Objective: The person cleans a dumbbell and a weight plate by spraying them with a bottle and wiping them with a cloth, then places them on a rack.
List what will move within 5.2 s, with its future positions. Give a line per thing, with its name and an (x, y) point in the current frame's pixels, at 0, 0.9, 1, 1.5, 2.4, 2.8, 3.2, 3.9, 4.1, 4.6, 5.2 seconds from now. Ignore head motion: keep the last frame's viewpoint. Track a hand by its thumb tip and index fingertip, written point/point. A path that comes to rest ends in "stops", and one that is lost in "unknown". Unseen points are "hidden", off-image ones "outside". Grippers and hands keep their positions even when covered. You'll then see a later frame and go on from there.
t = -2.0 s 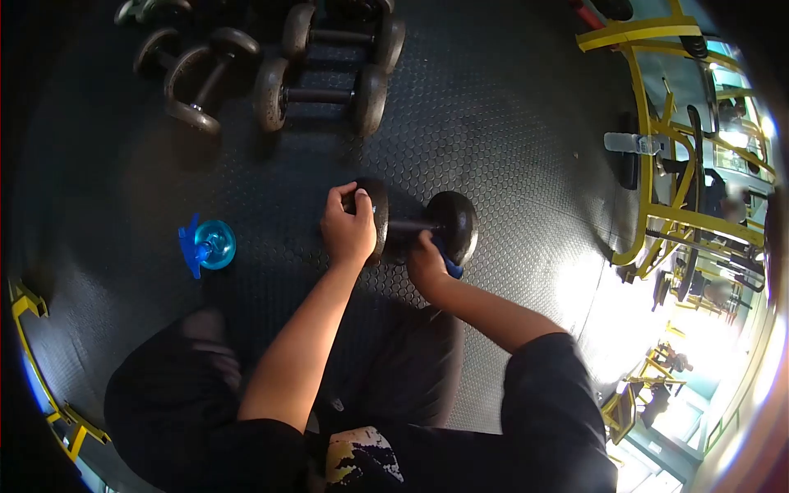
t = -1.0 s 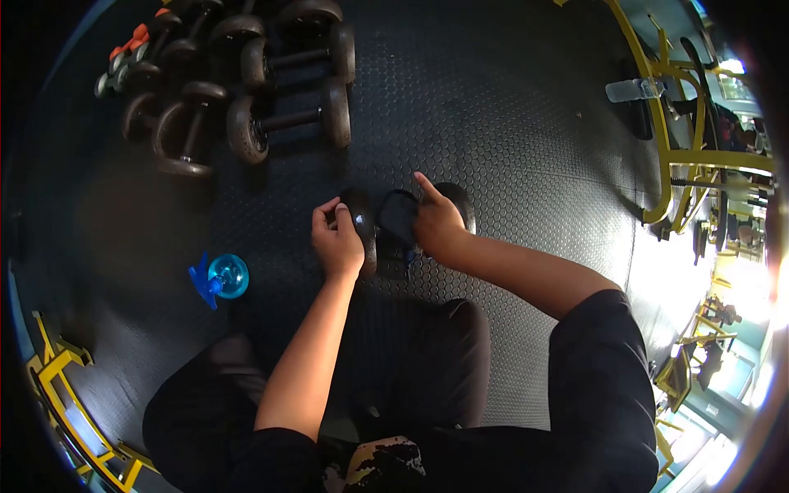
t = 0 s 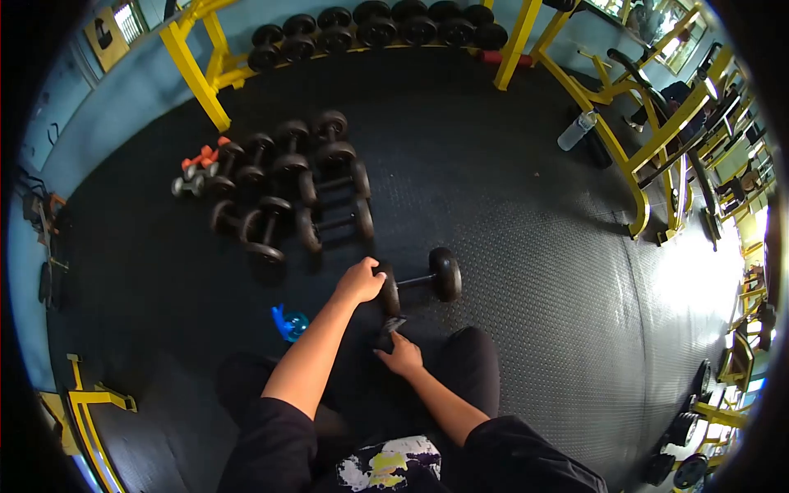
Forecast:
large black dumbbell: (417, 281) (404, 276) (404, 276) (417, 283) (551, 52) (480, 32) outside (257, 26) (244, 42) (244, 56) (248, 57)
blue and grey cloth: (390, 333) hidden hidden hidden hidden (372, 348) stops
left hand: (380, 272)/(370, 263) (334, 284)/(342, 271) (332, 291)/(339, 279) (356, 289)/(359, 278) outside (267, 20)/(269, 24) outside (170, 23)/(165, 28) (171, 28)/(168, 32) stops
right hand: (380, 349)/(394, 330) (409, 296)/(408, 273) (411, 295)/(408, 274) (415, 288)/(414, 289) (535, 63)/(538, 78) (465, 41)/(476, 51) outside (259, 26)/(260, 31) (246, 43)/(247, 46) (243, 61)/(242, 66) (240, 68)/(239, 72)

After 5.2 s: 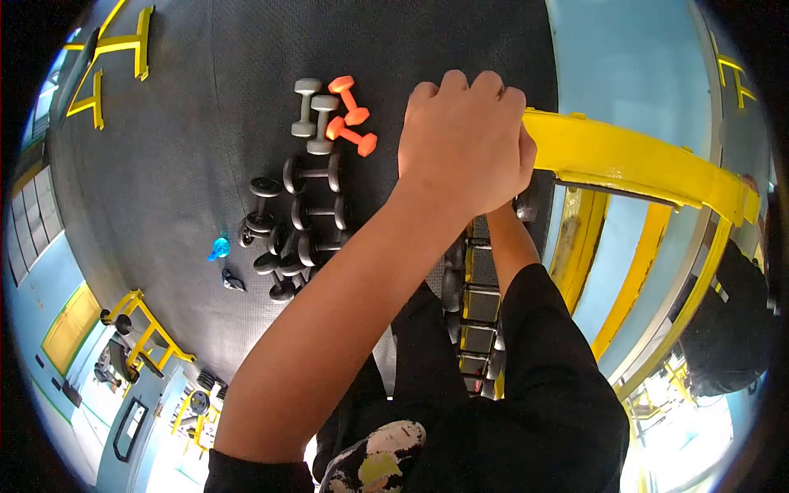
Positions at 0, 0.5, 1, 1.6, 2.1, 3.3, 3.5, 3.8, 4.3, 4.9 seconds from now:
large black dumbbell: (499, 206) (492, 182) stops
black plate dumbbell with embossed lettering: (342, 278) (342, 278) (342, 278) (342, 278) (342, 278) (343, 277) (341, 279) (337, 293) (281, 331) (248, 321)
left hand: (510, 131)/(504, 112) (532, 139)/(528, 109) (278, 348)/(275, 328) (202, 356)/(199, 344) (185, 363)/(181, 350) (255, 313)/(257, 303) (254, 315)/(256, 306) (255, 325)/(257, 316) (244, 332)/(247, 323) (222, 323)/(227, 316)
right hand: (474, 192)/(477, 183) (447, 311)/(450, 303) (390, 421)/(395, 418) (337, 418)/(334, 413) (280, 396)/(284, 392) (315, 284)/(328, 278) (317, 289)/(329, 282) (325, 306)/(340, 295) (276, 340)/(289, 334) (258, 329)/(257, 328)

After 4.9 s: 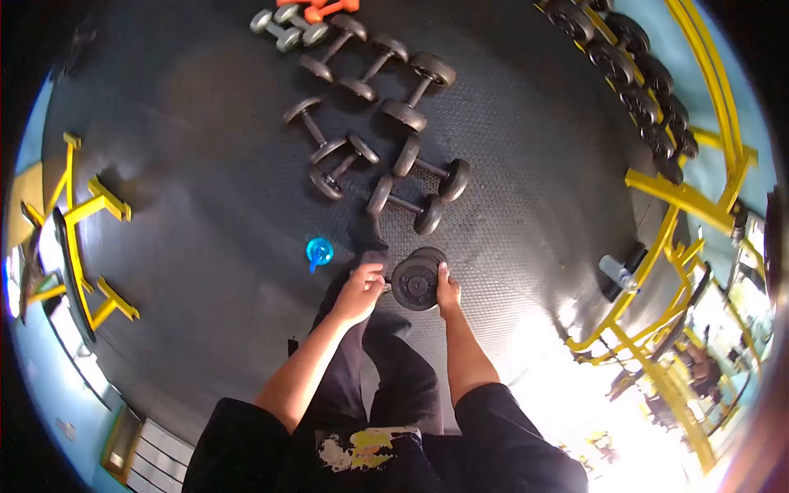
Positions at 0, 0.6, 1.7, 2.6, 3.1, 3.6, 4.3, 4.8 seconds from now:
black plate dumbbell with embossed lettering: (420, 277) (434, 300) (430, 291) stops
dark round-plate dumbbell: (406, 205) (406, 205) (406, 205) (408, 209) (409, 222) (412, 229) stops
blue and grey cloth: (363, 291) (363, 291) (363, 291) (363, 291) (363, 291) (367, 292) (383, 328) (395, 320)
blue spray bottle: (319, 253) (319, 253) (320, 255) (312, 279) (326, 279) (359, 288) (369, 331) (392, 333)
left hand: (381, 282)/(380, 268) (404, 330)/(405, 318) (330, 270)/(308, 252) (314, 276)/(315, 271) (330, 272)/(328, 261) (368, 282)/(373, 269) (384, 329)/(389, 320) (406, 328)/(409, 323)
right hand: (441, 263)/(441, 279) (457, 294)/(445, 299) (459, 290)/(444, 290) (361, 207)/(392, 197) (389, 255)/(392, 237) (372, 306)/(380, 291) (393, 347)/(392, 340) (406, 344)/(403, 331)

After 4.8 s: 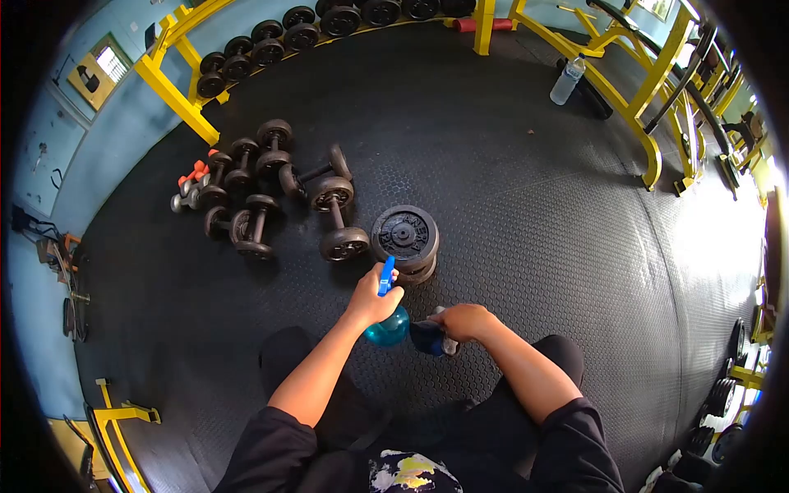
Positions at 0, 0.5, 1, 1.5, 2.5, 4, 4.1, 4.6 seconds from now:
black plate dumbbell with embossed lettering: (406, 244) (406, 244) (406, 244) (406, 244) (406, 244) (393, 241) (392, 240) (384, 244)
blue and grey cloth: (432, 335) (444, 287) (458, 252) (427, 272) (506, 232) (437, 252) (449, 252) (400, 216)
blue spray bottle: (387, 313) (376, 299) (363, 313) stops
left hand: (395, 287)/(392, 278) (386, 293)/(375, 266) (373, 320)/(338, 268) (409, 292)/(413, 276) (377, 254)/(370, 234) (352, 227)/(376, 238) (351, 226)/(375, 238) (335, 230)/(372, 238)
right hand: (450, 332)/(431, 322) (455, 283)/(454, 277) (468, 235)/(472, 214) (420, 281)/(433, 223) (525, 219)/(503, 221) (413, 279)/(413, 258) (424, 269)/(430, 252) (377, 242)/(388, 227)

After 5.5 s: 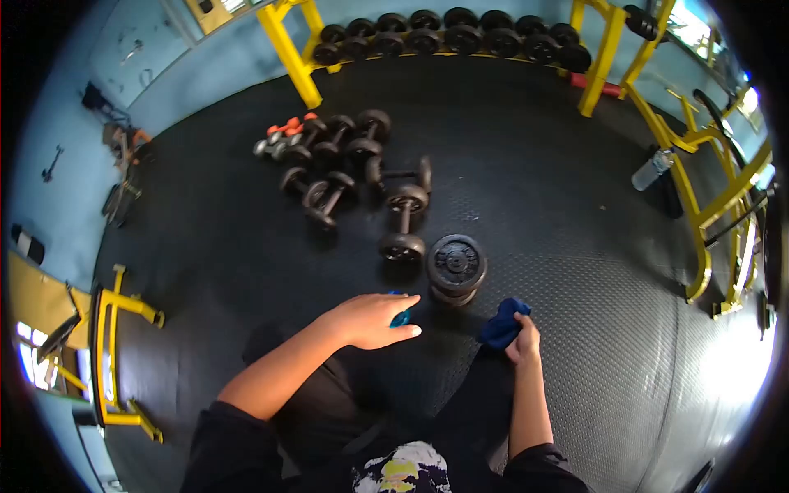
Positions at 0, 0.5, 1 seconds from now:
black plate dumbbell with embossed lettering: (456, 270) (429, 264) (427, 256)
blue and grey cloth: (504, 324) (484, 267) (417, 258)
left hand: (416, 332)/(414, 299) (451, 291)/(436, 268) (460, 315)/(443, 281)
right hand: (517, 315)/(509, 310) (491, 273)/(486, 260) (420, 254)/(431, 255)

